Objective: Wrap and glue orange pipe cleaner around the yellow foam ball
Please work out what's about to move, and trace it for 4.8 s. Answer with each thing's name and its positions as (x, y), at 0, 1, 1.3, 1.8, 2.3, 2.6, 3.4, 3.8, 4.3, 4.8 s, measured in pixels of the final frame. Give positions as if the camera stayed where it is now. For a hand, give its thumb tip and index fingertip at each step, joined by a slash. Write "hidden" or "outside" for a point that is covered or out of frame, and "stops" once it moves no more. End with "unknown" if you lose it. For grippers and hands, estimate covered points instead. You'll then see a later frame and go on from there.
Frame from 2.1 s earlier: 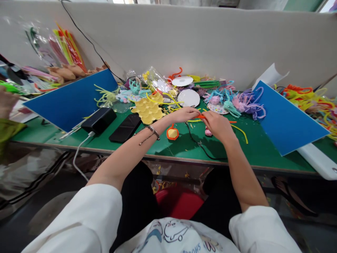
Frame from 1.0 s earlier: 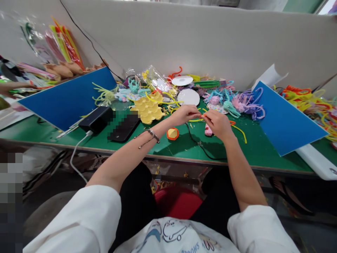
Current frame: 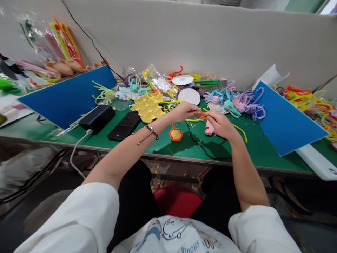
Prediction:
yellow foam ball wrapped with orange pipe cleaner: (176, 134) (183, 133) (182, 135) (183, 133) (183, 134) (185, 134) (184, 132) (184, 131) (183, 127) (179, 120)
left hand: (200, 114)/(200, 119) (203, 111)/(202, 116) (203, 113)/(200, 118) (201, 113)/(198, 118) (202, 115)/(200, 120) (206, 111)/(205, 116) (197, 110)/(195, 114) (197, 105)/(192, 110) (199, 101)/(197, 108) (201, 94)/(199, 99)
right hand: (205, 116)/(201, 121) (207, 110)/(206, 109) (206, 110)/(207, 117) (206, 113)/(203, 114) (206, 115)/(201, 112) (210, 109)/(210, 120) (204, 110)/(202, 112) (202, 103)/(207, 113) (208, 101)/(205, 103) (205, 94)/(205, 101)

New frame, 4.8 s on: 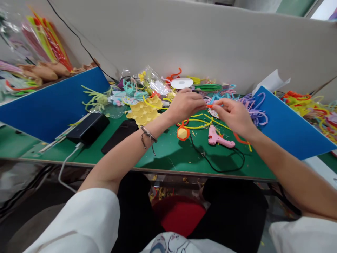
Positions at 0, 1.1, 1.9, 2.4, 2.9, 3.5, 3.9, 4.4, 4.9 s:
yellow foam ball wrapped with orange pipe cleaner: (183, 133) (202, 146) (179, 145) (191, 149) (181, 146) (178, 147) (186, 151) (191, 154) (185, 143)
left hand: (206, 105)/(203, 110) (207, 114)/(201, 118) (202, 112)/(199, 118) (203, 115)/(196, 124) (202, 113)/(196, 121) (205, 115)/(199, 121) (207, 109)/(203, 115) (174, 110)/(188, 123) (179, 122)/(195, 141)
right hand: (211, 106)/(210, 113) (216, 107)/(206, 107) (209, 112)/(204, 115) (214, 109)/(209, 113) (214, 115)/(211, 122) (219, 121)/(225, 129) (217, 112)/(226, 121) (206, 98)/(213, 113) (227, 102)/(225, 114)

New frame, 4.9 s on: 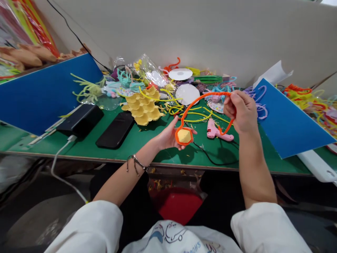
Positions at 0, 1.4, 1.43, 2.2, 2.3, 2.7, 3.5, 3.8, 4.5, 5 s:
yellow foam ball wrapped with orange pipe cleaner: (184, 136) (168, 111) (166, 110) (144, 99) (156, 104) (142, 101) (173, 129) (173, 129) (173, 129) (161, 131)
pink hot glue gun: (215, 131) (211, 127) (211, 127) (227, 117) (233, 114) (235, 114) (233, 113) (245, 112) (266, 111) (233, 117)
yellow pipe cleaner: hidden (229, 123) (229, 123) (225, 120) (225, 120) (223, 118) (213, 116) (220, 112) (229, 106) (211, 117)
left hand: (178, 115)/(195, 134) (160, 107)/(171, 109) (157, 106)/(169, 107) (131, 94)/(146, 97) (140, 97)/(151, 100) (132, 96)/(142, 100) (183, 115)/(180, 102) (225, 121)/(228, 112) (213, 109)/(212, 110) (167, 135)/(156, 134)
right hand: (230, 91)/(227, 105) (216, 136)/(214, 127) (217, 137)/(213, 128) (225, 126)/(229, 125) (226, 124)/(228, 123) (231, 122)/(231, 122) (227, 124)/(226, 127) (235, 122)/(232, 126) (250, 120)/(246, 123) (223, 126)/(222, 127)

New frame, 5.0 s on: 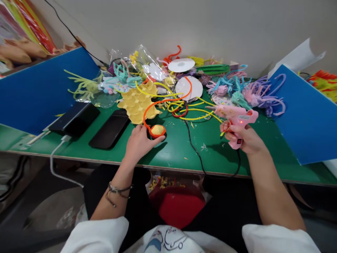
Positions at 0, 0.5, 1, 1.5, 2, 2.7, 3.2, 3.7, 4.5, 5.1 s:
yellow foam ball wrapped with orange pipe cleaner: (157, 131) (181, 123) (185, 126) (183, 126) (181, 124) (177, 121) (179, 124) (177, 121) stops
pink hot glue gun: (237, 118) (225, 128) (222, 130) (223, 130) (226, 128) (225, 128) (225, 127) (225, 128) (223, 131) (224, 131)
yellow pipe cleaner: (213, 115) (221, 110) stops
left hand: (163, 136)/(152, 133) (179, 132)/(179, 115) (182, 135)/(185, 117) (179, 132)/(182, 116) (179, 131)/(181, 115) (179, 133)/(176, 112) (182, 135)/(178, 114) (179, 132)/(175, 112) (180, 131)/(176, 118) (180, 131)/(178, 118)
right hand: (227, 127)/(226, 127) (210, 138)/(213, 137) (207, 140)/(209, 139) (210, 139)/(213, 139) (210, 138)/(217, 140) (211, 139)/(217, 140) (211, 137)/(217, 140) (210, 139)/(216, 141) (210, 141)/(213, 141) (210, 142)/(217, 143)

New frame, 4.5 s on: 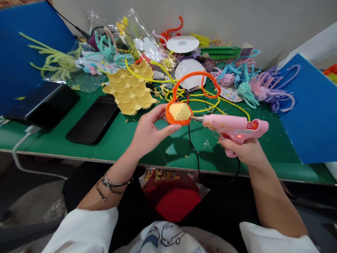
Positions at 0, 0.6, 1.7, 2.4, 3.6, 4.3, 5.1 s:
yellow foam ball wrapped with orange pipe cleaner: (180, 112) (180, 113) (180, 115) (179, 116) (176, 116) (170, 113) (170, 127)
pink hot glue gun: (235, 128) (236, 128) (231, 130) (230, 131) (229, 129) (230, 126) (230, 120)
left hand: (184, 126)/(178, 110) (184, 126)/(180, 110) (184, 127)/(179, 111) (182, 128)/(175, 112) (179, 127)/(174, 113) (175, 127)/(173, 108) (171, 140)/(170, 120)
right hand: (218, 139)/(221, 139) (219, 140)/(226, 142) (215, 141)/(221, 143) (213, 141)/(219, 144) (213, 137)/(220, 140) (228, 136)/(234, 131) (229, 131)/(228, 129)

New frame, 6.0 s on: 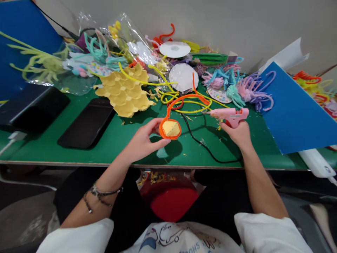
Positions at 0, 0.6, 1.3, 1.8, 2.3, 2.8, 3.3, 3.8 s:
yellow foam ball wrapped with orange pipe cleaner: (170, 129) (160, 124) (155, 123) stops
pink hot glue gun: (231, 115) (226, 115) (209, 119) (201, 116) (198, 128) (196, 132) (197, 137) (200, 139)
left hand: (173, 139)/(170, 124) (163, 132)/(155, 119) (172, 123)/(172, 119) (184, 117)/(184, 114) (182, 130)/(183, 130) (178, 135)/(182, 133) (181, 137)/(180, 139) (182, 140)/(179, 147)
right hand: (219, 123)/(229, 125) (216, 125)/(219, 125) (201, 137)/(202, 136) (189, 135)/(193, 135) (186, 149)/(192, 152) (188, 156)/(196, 158) (187, 162)/(192, 164) (186, 165)/(189, 167)

